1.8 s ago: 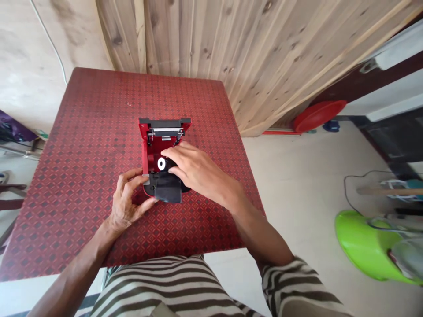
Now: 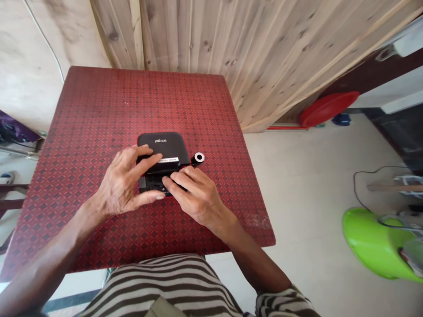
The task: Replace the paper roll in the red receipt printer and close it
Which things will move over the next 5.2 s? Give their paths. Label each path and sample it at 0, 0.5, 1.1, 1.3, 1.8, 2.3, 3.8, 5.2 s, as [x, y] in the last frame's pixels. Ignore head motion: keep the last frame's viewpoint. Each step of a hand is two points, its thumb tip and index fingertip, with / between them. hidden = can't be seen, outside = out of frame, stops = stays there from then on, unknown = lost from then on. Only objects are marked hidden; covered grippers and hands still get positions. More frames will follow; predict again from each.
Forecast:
black paper roll with white end: [198, 158] [198, 158] [198, 158] [198, 158] [198, 158] [198, 158] [198, 158] [158, 162]
left hand: [161, 193]/[160, 156] [162, 199]/[163, 168] [151, 198]/[143, 182] [152, 198]/[142, 181] stops
right hand: [171, 185]/[162, 184] [182, 186]/[174, 179] [194, 185]/[190, 188] [194, 185]/[190, 188] [194, 185]/[190, 188] [175, 166]/[169, 165] [203, 190]/[202, 174] [164, 157]/[160, 161]

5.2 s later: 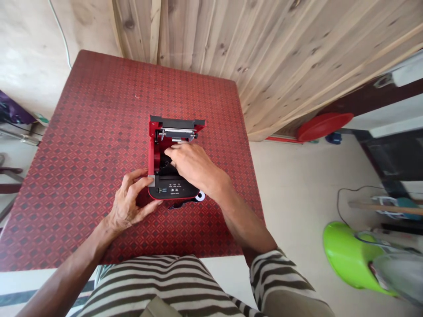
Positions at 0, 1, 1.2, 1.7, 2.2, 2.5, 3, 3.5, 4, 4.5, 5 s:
black paper roll with white end: [167, 161] [173, 170] hidden hidden hidden hidden hidden [170, 162] [165, 160] [215, 154] [197, 158]
left hand: [159, 198]/[151, 178] [165, 162]/[168, 132] [167, 202]/[172, 165] [170, 203]/[172, 165] [157, 197]/[150, 180] [157, 196]/[152, 180] [159, 196]/[153, 181] [159, 197]/[153, 180] [158, 196]/[153, 180] [167, 200]/[154, 169] [164, 197]/[155, 168]
right hand: [173, 156]/[167, 159] [180, 183]/[173, 185] [179, 186]/[172, 186] [184, 186]/[185, 171] [201, 164]/[195, 165] [202, 165]/[196, 165] [201, 164]/[197, 166] [188, 164]/[180, 163] [168, 159]/[164, 157] [206, 162]/[210, 152] [194, 165]/[195, 154]

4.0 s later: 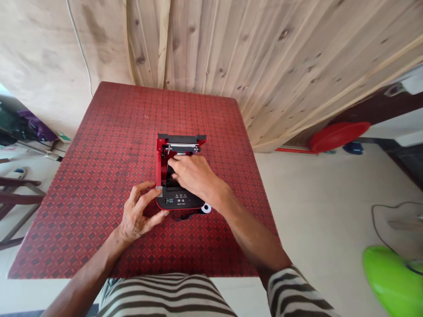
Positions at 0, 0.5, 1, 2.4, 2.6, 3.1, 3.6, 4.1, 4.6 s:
black paper roll with white end: [206, 208] [206, 208] [206, 208] [184, 181] [171, 173] [172, 174] [172, 176] [174, 174] [176, 175]
black paper roll with white end: [172, 173] [220, 167] [204, 171] hidden hidden hidden hidden [205, 171] [205, 171]
left hand: [166, 207]/[161, 191] [174, 211]/[162, 181] [171, 209]/[163, 179] [171, 209]/[159, 178] [172, 211]/[155, 175] [173, 212]/[158, 177] [174, 212]/[159, 176] [173, 211]/[158, 176] [163, 200]/[148, 157]
right hand: [175, 171]/[171, 170] [211, 174]/[215, 165] [200, 177]/[201, 167] [189, 188]/[180, 179] [181, 171]/[174, 170] [180, 169]/[174, 171] [175, 167]/[169, 171] [174, 189]/[173, 193] [179, 186]/[175, 187]

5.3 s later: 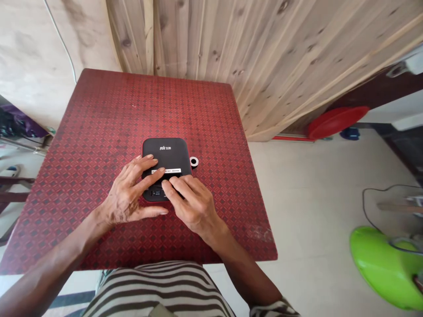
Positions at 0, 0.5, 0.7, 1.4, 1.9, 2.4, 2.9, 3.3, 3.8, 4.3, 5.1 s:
black paper roll with white end: hidden hidden hidden hidden [166, 166] [161, 167] [185, 167] [190, 204] stops
black paper roll with white end: [194, 162] [194, 162] [194, 162] [194, 162] [194, 162] [194, 162] [194, 162] [194, 162] [194, 162] [213, 150] [163, 163]
left hand: [165, 210]/[165, 171] [164, 204]/[154, 172] [160, 202]/[145, 179] [158, 200]/[146, 181] [159, 201]/[147, 182] [159, 201]/[146, 181] [160, 202]/[146, 181] [158, 200]/[145, 180] [158, 199]/[144, 178] [159, 200]/[146, 179] [160, 202]/[146, 180]
right hand: [169, 189]/[163, 185] [202, 191]/[195, 186] [194, 200]/[188, 194] [194, 197]/[186, 193] [199, 194]/[192, 189] [161, 158]/[158, 161] [183, 173]/[181, 165] [190, 207]/[192, 201] [208, 177]/[207, 168] [204, 160]/[205, 147] [170, 162]/[166, 167]

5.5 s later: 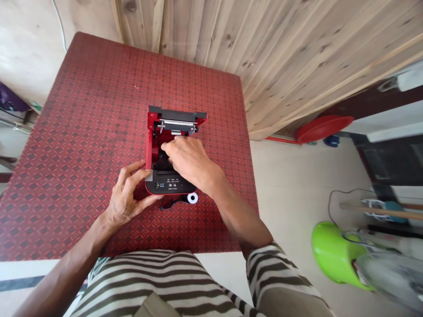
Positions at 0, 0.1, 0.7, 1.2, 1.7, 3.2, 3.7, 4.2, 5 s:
black paper roll with white end: [165, 158] [165, 158] [170, 154] hidden hidden hidden [168, 153] [165, 153] [207, 157]
left hand: [161, 193]/[149, 170] [161, 194]/[149, 171] [159, 148]/[147, 100] [164, 189]/[171, 155] [165, 197]/[173, 160] [156, 191]/[149, 172] [157, 191]/[150, 171] stops
right hand: [170, 151]/[165, 155] [171, 150]/[165, 154] [175, 174]/[169, 176] [176, 182]/[174, 183] [191, 177]/[192, 168] [196, 157]/[193, 165] [181, 155]/[173, 156] [167, 150]/[160, 149] [199, 158]/[206, 156]

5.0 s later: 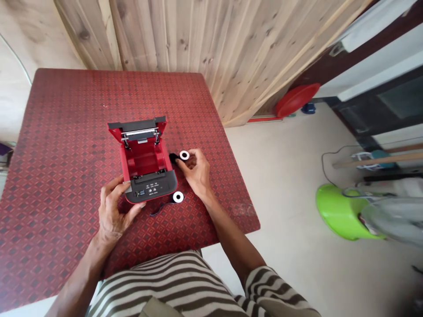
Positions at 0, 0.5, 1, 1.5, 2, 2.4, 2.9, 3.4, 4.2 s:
black paper roll with white end: [176, 197] [176, 197] [199, 197] [143, 166] [142, 166] [143, 166] [148, 170] hidden hidden
left hand: [144, 200]/[128, 182] [144, 201]/[127, 182] [145, 201]/[128, 182] [145, 202]/[129, 183] [145, 202]/[129, 183] [135, 202]/[116, 171] [142, 182]/[140, 146] [152, 202]/[148, 170] [146, 200]/[130, 185]
right hand: [178, 159]/[185, 156] [189, 188]/[189, 185] [193, 206]/[191, 196] [149, 163]/[147, 166] [151, 162]/[144, 166] [149, 183]/[144, 182] [154, 187]/[145, 184] [155, 189]/[145, 183] [173, 199]/[173, 185]

